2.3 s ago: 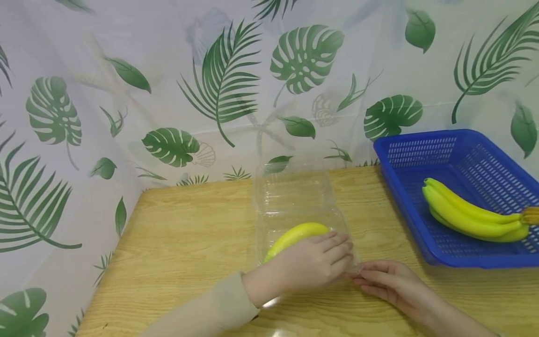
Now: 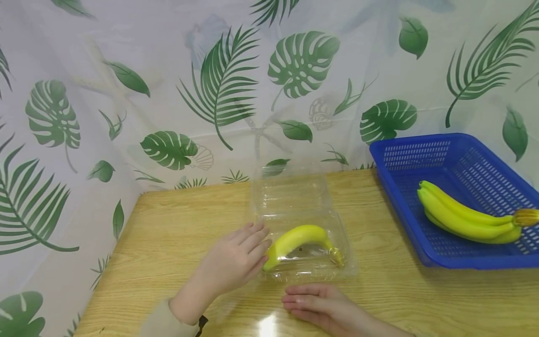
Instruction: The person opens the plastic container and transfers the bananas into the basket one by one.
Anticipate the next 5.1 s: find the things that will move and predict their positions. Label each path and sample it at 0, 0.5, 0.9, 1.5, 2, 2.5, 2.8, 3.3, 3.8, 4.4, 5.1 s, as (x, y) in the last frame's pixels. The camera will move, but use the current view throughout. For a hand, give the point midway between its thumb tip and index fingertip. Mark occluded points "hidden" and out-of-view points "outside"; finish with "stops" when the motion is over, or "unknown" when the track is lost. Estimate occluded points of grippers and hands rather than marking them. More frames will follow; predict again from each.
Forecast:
left hand: (278, 241) (275, 249) (276, 255) (276, 263) (273, 259) (274, 257) (276, 259) (277, 258) (279, 257) (279, 255) (277, 252)
right hand: (298, 285) (290, 280) (285, 281) (279, 278) (280, 272) stops

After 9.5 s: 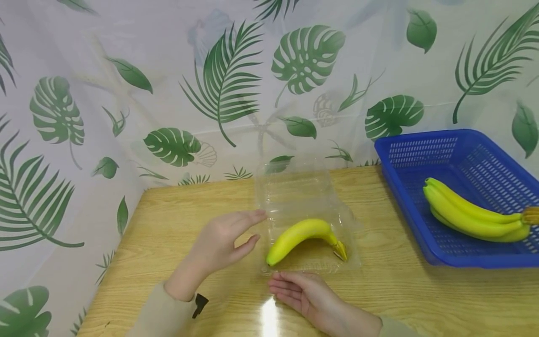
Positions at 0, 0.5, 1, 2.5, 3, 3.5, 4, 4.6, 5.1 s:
left hand: (271, 221) (269, 205) (266, 196) (267, 182) stops
right hand: (284, 266) (284, 266) (284, 265) (287, 271) (292, 261) (302, 245) (314, 232) (328, 222) (334, 215)

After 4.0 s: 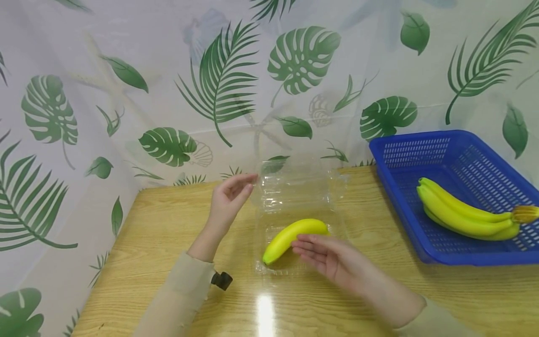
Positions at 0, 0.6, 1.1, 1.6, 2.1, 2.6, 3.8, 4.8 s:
right hand: (310, 232) (324, 221) (329, 215) (329, 211) (331, 210) (327, 211) (321, 219) (321, 222)

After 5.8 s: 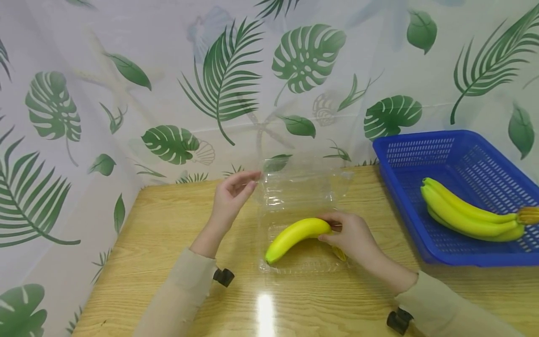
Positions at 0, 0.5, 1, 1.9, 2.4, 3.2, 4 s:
yellow banana bunch: (303, 228) (303, 228) (304, 225) (312, 217) (326, 211) (355, 192) (403, 167)
right hand: (322, 222) (323, 222) (324, 218) (332, 209) (346, 204) (378, 187) (427, 162)

